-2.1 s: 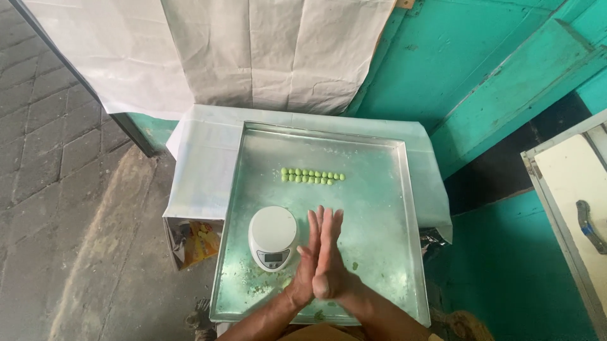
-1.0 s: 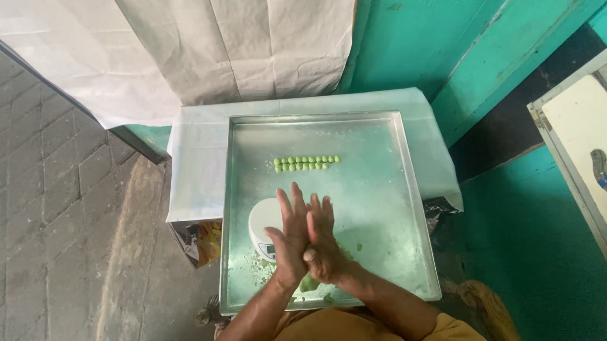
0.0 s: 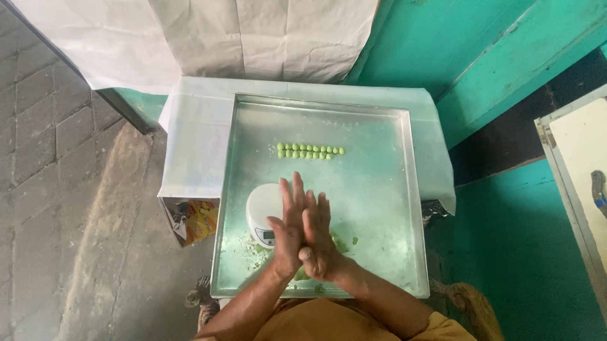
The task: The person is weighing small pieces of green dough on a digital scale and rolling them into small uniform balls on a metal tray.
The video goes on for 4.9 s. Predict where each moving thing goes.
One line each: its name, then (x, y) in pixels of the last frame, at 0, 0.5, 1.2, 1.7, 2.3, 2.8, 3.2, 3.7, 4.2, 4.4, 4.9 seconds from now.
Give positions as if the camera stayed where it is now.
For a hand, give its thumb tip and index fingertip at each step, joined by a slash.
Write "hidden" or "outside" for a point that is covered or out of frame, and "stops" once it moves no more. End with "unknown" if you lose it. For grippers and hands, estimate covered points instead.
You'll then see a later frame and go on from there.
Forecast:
left hand: (271, 221)/(286, 179) (279, 226)/(292, 184) (323, 237)/(316, 191) (276, 221)/(311, 193) (296, 241)/(314, 196) (283, 230)/(314, 195) (303, 223)/(307, 190) (295, 209)/(307, 176) (292, 236)/(306, 184) (338, 234)/(332, 196) (317, 241)/(322, 196)
right hand: (309, 245)/(312, 205) (312, 246)/(313, 203) (340, 276)/(332, 200) (337, 283)/(334, 214) (318, 253)/(322, 192) (307, 244)/(303, 201) (328, 244)/(331, 200) (337, 259)/(337, 212) (328, 260)/(328, 204) (348, 274)/(343, 216) (336, 270)/(332, 221)

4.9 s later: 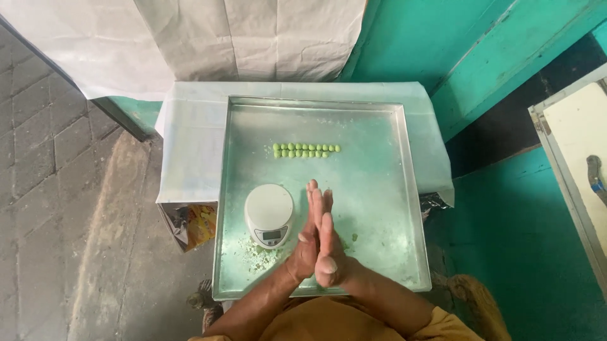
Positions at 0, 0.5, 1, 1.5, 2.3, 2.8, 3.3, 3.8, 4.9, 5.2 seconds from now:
small green dough ball: hidden hidden hidden (334, 187) (329, 152) stops
small green dough piece: hidden hidden hidden hidden hidden hidden hidden hidden (347, 212) (329, 219)
left hand: (312, 237)/(316, 193) (299, 250)/(312, 198) (264, 204)/(285, 183) (258, 212)/(282, 186) (257, 225)/(281, 197) (267, 223)/(292, 199) (326, 263)/(318, 232) (324, 255)/(316, 232) (326, 251)/(318, 228) (329, 224)/(329, 211)
right hand: (330, 265)/(323, 216) (320, 257)/(325, 202) (301, 234)/(289, 220) (333, 193)/(334, 183) (329, 158)/(333, 152) (331, 155)/(333, 152) (337, 198)/(335, 194) (331, 240)/(328, 233) (348, 214)/(348, 205) (332, 219)/(328, 218)

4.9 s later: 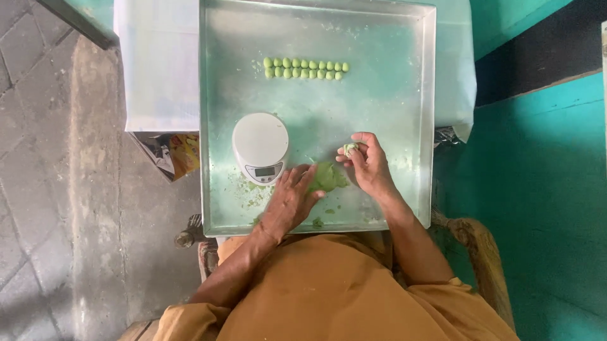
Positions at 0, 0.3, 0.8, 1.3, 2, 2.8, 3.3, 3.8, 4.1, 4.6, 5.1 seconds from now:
small green dough piece: (350, 149) (329, 158) (320, 156) (316, 158) (289, 146) (262, 134) (310, 158) (320, 155) (318, 154) (318, 186) (312, 169)
left hand: (324, 193)/(316, 166) (330, 165)/(331, 149) (317, 153)/(320, 153) (324, 164)/(319, 148) (263, 134)/(258, 132) (255, 135)/(253, 129) (312, 165)/(308, 155) (322, 157)/(325, 149) (316, 151)/(317, 152) (315, 180)/(312, 180) (313, 171)/(312, 174)
right hand: (350, 151)/(352, 140) (332, 158)/(328, 156) (326, 157)/(323, 152) (324, 157)/(325, 151) (328, 154)/(326, 154) (338, 151)/(335, 148) (313, 163)/(311, 151) (323, 151)/(321, 155) (314, 161)/(318, 148) (315, 188)/(317, 174) (315, 175)/(312, 165)

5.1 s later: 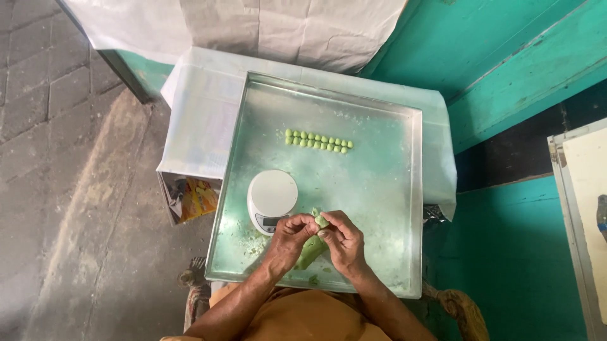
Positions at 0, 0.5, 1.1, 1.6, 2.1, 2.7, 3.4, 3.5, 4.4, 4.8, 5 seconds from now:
small green dough piece: (322, 222) (332, 226) (331, 219) (329, 223) (325, 232) (326, 230) (338, 231) (338, 234) (332, 231) (330, 228) (326, 232)
left hand: (323, 223)/(321, 227) (327, 222)/(328, 233) (332, 226)/(328, 223) (330, 227)/(331, 225) (322, 223)/(324, 237) (323, 234)/(330, 228) (337, 227)/(340, 237) (337, 224)/(335, 242) (328, 228)/(331, 236) (325, 229)/(332, 230) (322, 223)/(324, 240)
right hand: (324, 228)/(322, 219) (332, 229)/(341, 213) (336, 220)/(330, 217) (334, 220)/(325, 225) (321, 234)/(329, 226) (326, 233)/(330, 226) (328, 235)/(338, 223) (328, 237)/(335, 224) (331, 236)/(331, 224) (325, 236)/(331, 233) (321, 240)/(327, 227)

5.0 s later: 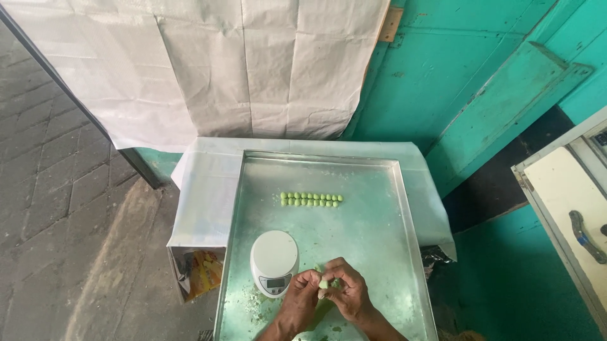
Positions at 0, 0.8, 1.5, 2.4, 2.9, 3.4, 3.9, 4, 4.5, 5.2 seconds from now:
small green dough piece: (323, 283) (323, 272) (334, 272) (328, 260) (324, 269) (324, 271) (335, 271) (336, 270) (330, 265) (327, 267)
left hand: (318, 274)/(323, 291) (323, 276)/(325, 267) (329, 265)/(334, 279) (322, 254)/(324, 260) (315, 259)/(321, 273) (317, 260)/(324, 270) (332, 262)/(331, 269) (332, 262)/(330, 267) (328, 264)/(327, 264) (320, 266)/(329, 276)
right hand: (320, 292)/(325, 279) (326, 278)/(321, 270) (331, 274)/(333, 270) (324, 261)/(324, 258) (319, 271)/(324, 262) (326, 272)/(326, 267) (336, 272)/(331, 266) (335, 271)/(331, 267) (334, 267)/(327, 262) (328, 269)/(328, 268)

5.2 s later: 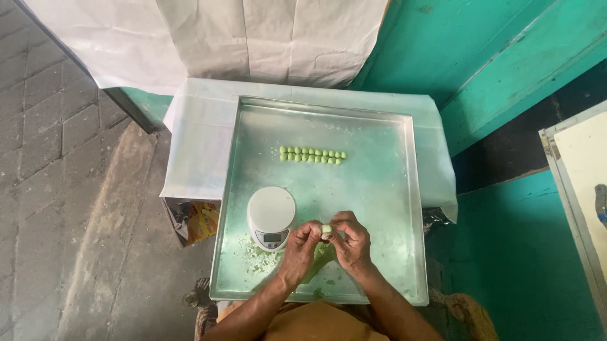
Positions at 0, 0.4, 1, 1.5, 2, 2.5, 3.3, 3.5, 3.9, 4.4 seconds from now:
small green dough piece: (326, 229) (328, 228) (333, 226) (328, 226) (323, 226) (322, 226) (310, 221) (298, 214) (294, 219) (316, 230)
left hand: (320, 230)/(328, 239) (323, 231)/(329, 223) (333, 229)/(336, 225) (335, 231)/(334, 223) (329, 229)/(327, 218) (316, 220)/(325, 217) (308, 220)/(312, 217) (297, 214)/(297, 212) (291, 220)/(296, 211) (318, 230)/(319, 227)
right hand: (327, 231)/(328, 229) (329, 231)/(331, 223) (338, 225)/(331, 223) (334, 224)/(335, 222) (326, 228)/(326, 224) (328, 226)/(328, 222) (335, 222)/(330, 219) (328, 219)/(328, 219) (314, 227)/(315, 225) (321, 233)/(327, 221)

